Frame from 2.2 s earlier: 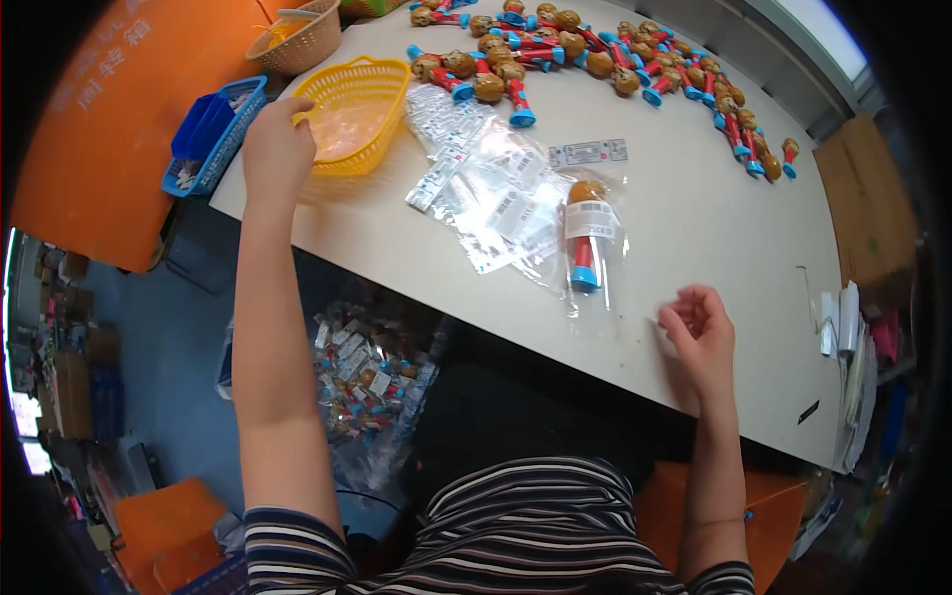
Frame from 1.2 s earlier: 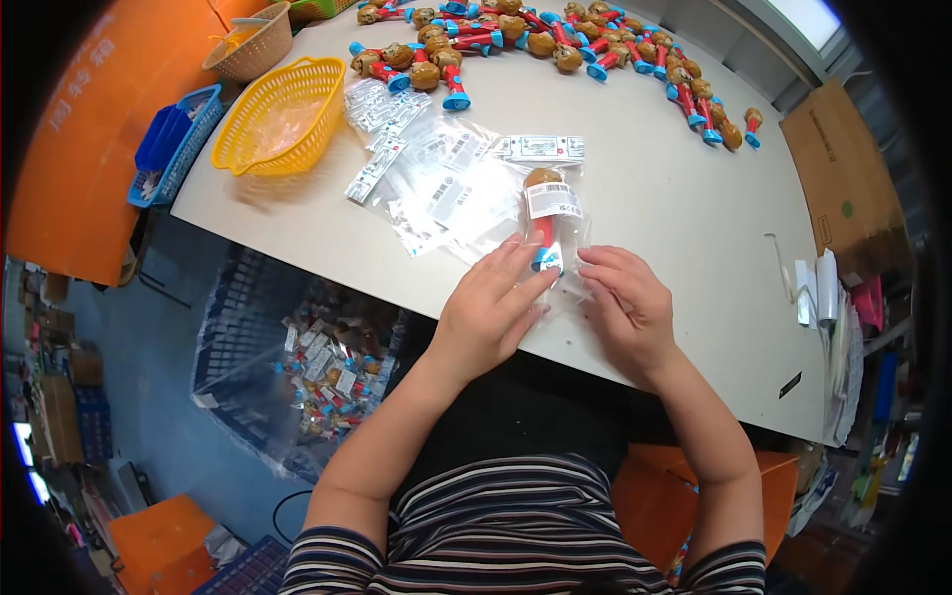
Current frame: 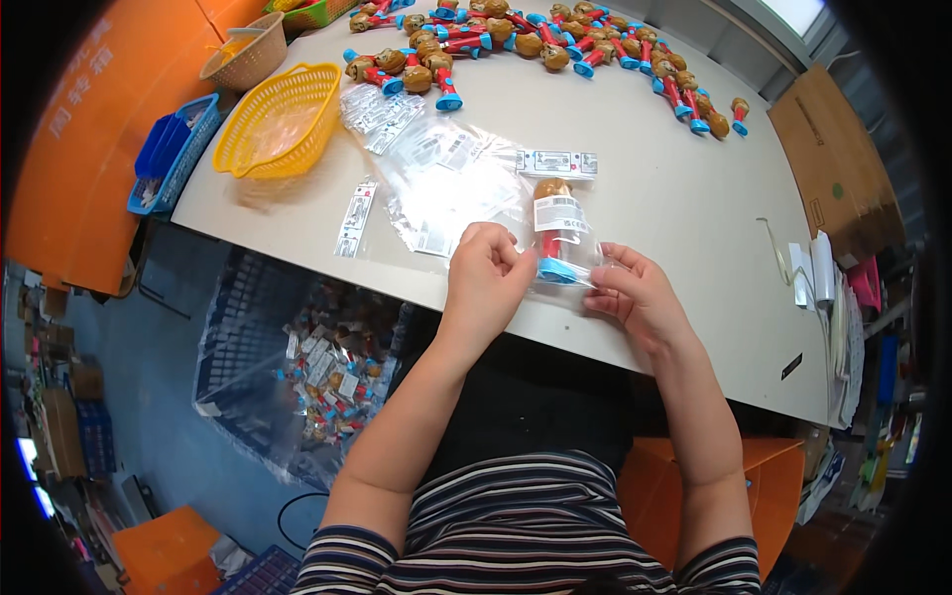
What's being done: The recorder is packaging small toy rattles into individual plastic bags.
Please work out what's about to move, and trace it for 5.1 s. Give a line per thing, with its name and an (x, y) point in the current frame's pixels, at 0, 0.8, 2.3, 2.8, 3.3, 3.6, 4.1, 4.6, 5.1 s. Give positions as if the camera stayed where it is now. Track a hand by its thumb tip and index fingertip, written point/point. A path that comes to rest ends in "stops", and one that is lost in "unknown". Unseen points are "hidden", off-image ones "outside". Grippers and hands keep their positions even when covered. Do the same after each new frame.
toy rattle in clear plastic bag: (556, 225) (545, 243) (511, 268) (510, 265) (496, 258) (512, 244) (478, 273) hidden hidden
clear plastic bag with label: (434, 238) (434, 238) (434, 238) (434, 238) (434, 238) (434, 238) (434, 238) (434, 238) (443, 218)
left hand: (531, 252)/(513, 266) (559, 218)/(523, 198) (432, 210)/(483, 214) (431, 210)/(478, 212) (402, 215)/(437, 198) (409, 213)/(476, 186) (422, 254)/(428, 226) (300, 364)/(299, 362) (489, 216)/(486, 199)
right hand: (594, 260)/(589, 256) (599, 295)/(606, 253) (550, 321)/(581, 263) (547, 313)/(532, 307) (533, 318)/(533, 295) (551, 309)/(539, 285) (537, 339)/(548, 284) (549, 315)/(539, 301) (557, 323)/(546, 311)

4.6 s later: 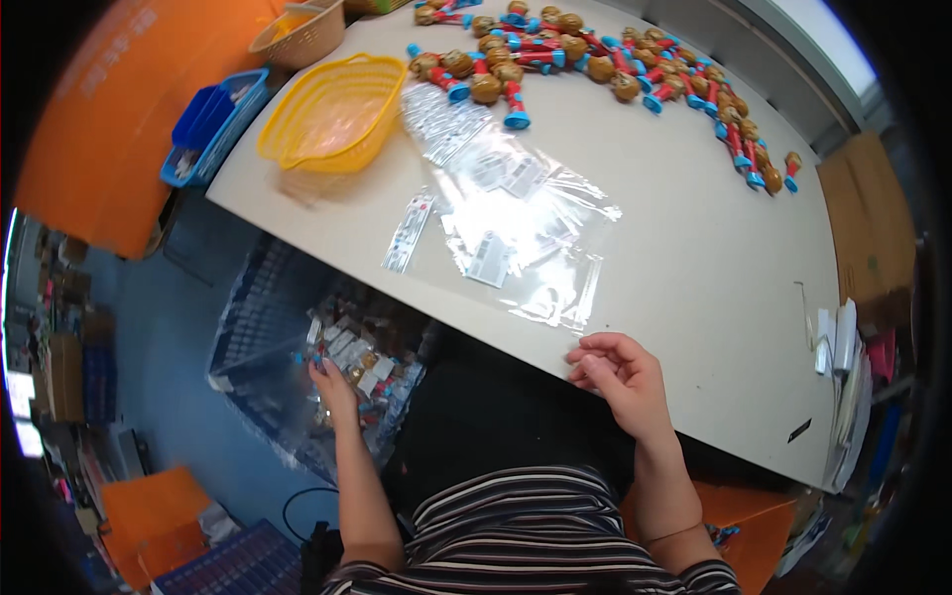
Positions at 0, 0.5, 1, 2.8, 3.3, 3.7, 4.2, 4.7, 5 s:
brown, red and blue toy rattle: (735, 138) (735, 138) (735, 138) hidden (751, 174) (684, 282) (673, 290) (641, 306) (660, 286)
clear plastic bag with label: (492, 260) (509, 243) (553, 203) (554, 201) (573, 198) (566, 203) (574, 196) (577, 203) (608, 209)
left hand: (330, 353)/(329, 349) (551, 246)/(551, 229) (587, 245)/(598, 225) (583, 281)/(589, 273) (588, 280)/(591, 275) (616, 262)/(610, 255) (617, 261)/(614, 253) (607, 263)/(604, 258) (621, 277)/(620, 268)
right hand: (595, 359)/(587, 343) (601, 368)/(592, 353) (614, 285)/(612, 269) (713, 159)/(733, 135) (742, 194)/(741, 189) (686, 307)/(679, 309) (668, 315)/(673, 303) (643, 330)/(648, 318) (662, 310)/(651, 312)

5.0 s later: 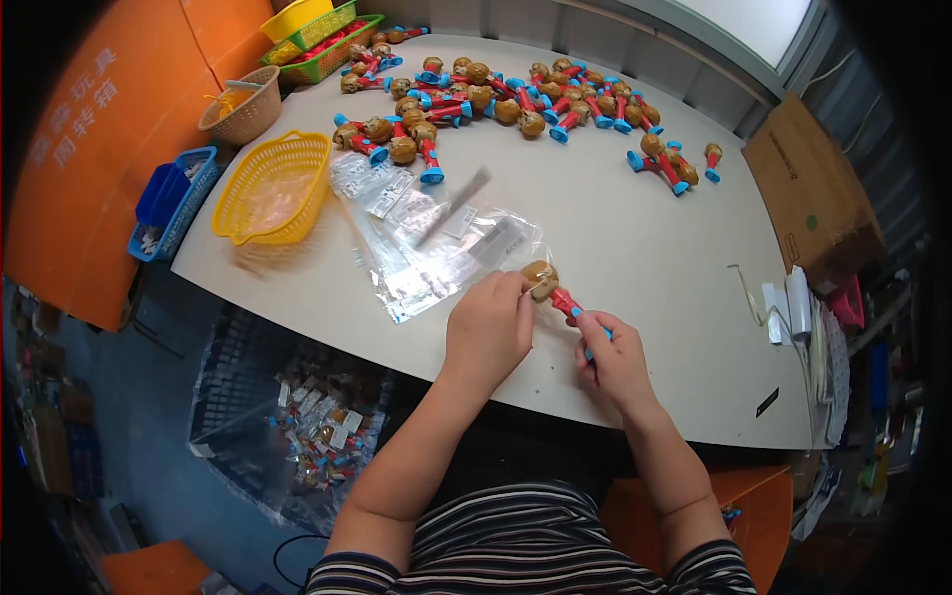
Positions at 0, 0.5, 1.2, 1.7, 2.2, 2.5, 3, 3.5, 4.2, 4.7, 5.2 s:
brown, red and blue toy rattle: (562, 300) (536, 312) (506, 310) (487, 311) (480, 313) (498, 304) (497, 323) (474, 314) (453, 317) (460, 317) (470, 302)
clear plastic bag with label: (497, 244) (481, 275) (488, 289) (487, 298) (484, 300) (500, 294) (491, 322) (473, 314) (457, 312) (461, 311) (473, 295)
left hand: (528, 301)/(525, 293) (529, 316)/(526, 309) (541, 338)/(535, 332) (537, 356)/(532, 350) (537, 357)/(533, 351) (480, 333)/(465, 314) (438, 289)/(461, 259) (481, 306)/(456, 281) (530, 388)/(526, 372) (518, 391)/(517, 372) (516, 385)/(517, 368)
right hand: (576, 321)/(568, 326) (566, 341)/(566, 322) (552, 357)/(577, 328) (540, 354)/(545, 319) (525, 351)/(533, 307) (528, 357)/(534, 322) (542, 356)/(541, 337) (519, 356)/(522, 324) (536, 359)/(527, 343) (533, 363)/(520, 348) (529, 359)/(519, 346)

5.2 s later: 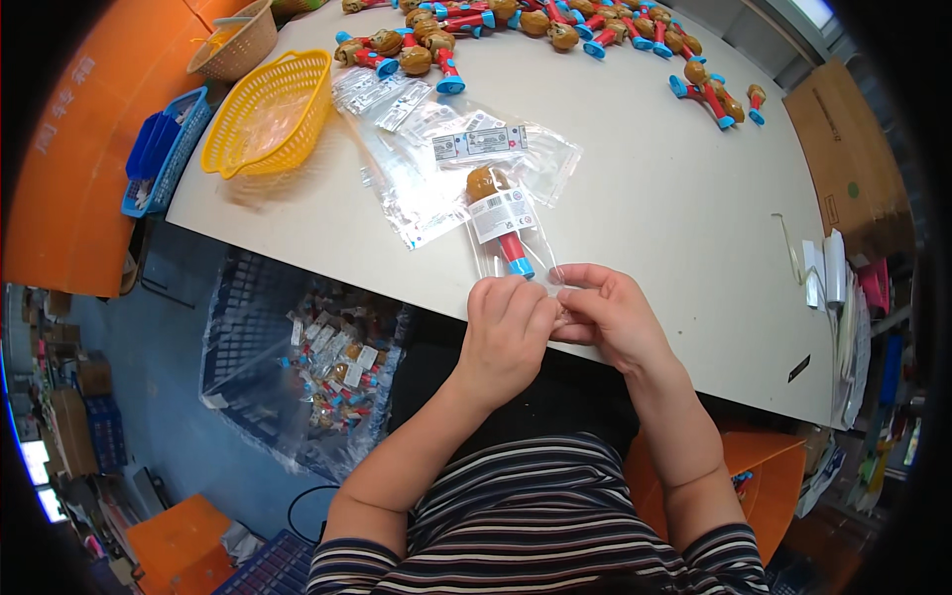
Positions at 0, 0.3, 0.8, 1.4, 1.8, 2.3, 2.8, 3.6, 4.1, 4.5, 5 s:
left hand: (550, 323)/(552, 304) (547, 337)/(544, 326) (552, 319)/(551, 303) (544, 328)/(543, 320) (535, 331)/(533, 308) (543, 322)/(544, 299) (551, 323)/(554, 318) (262, 117)/(252, 113) (245, 130)/(237, 115) (344, 183)/(340, 149) (490, 338)/(496, 282)

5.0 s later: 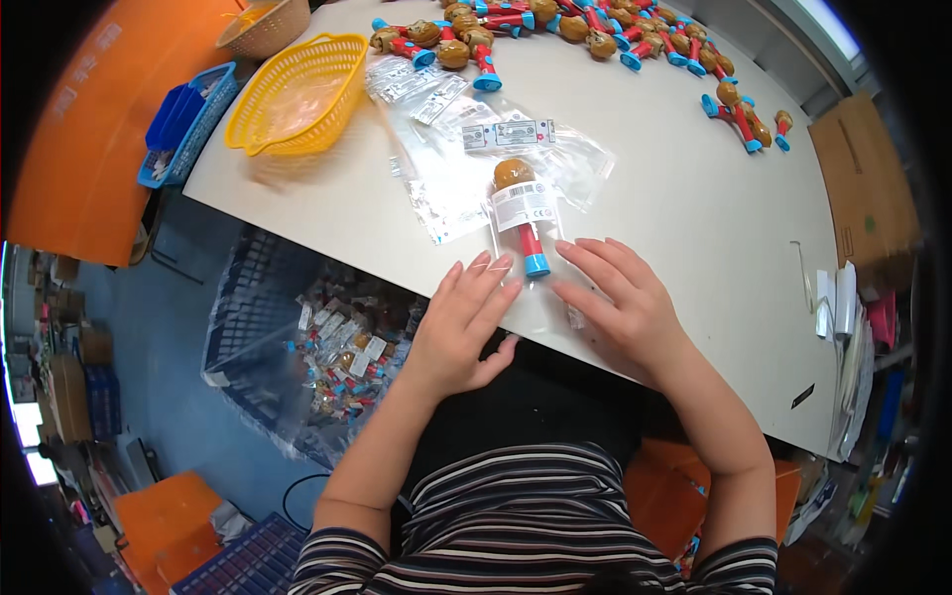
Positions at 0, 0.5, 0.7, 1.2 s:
brown, red and blue toy rattle: (524, 219) (545, 216) (545, 219) (547, 237)
clear plastic bag with label: (525, 217) (548, 210) (547, 210) (550, 227)
left hand: (508, 339)/(521, 284) (544, 319)/(553, 288) (540, 310)/(561, 297) (518, 320)/(529, 311)
right hand: (587, 302)/(567, 283) (600, 281)/(592, 266) (601, 283)/(592, 268) (608, 309)/(599, 299)

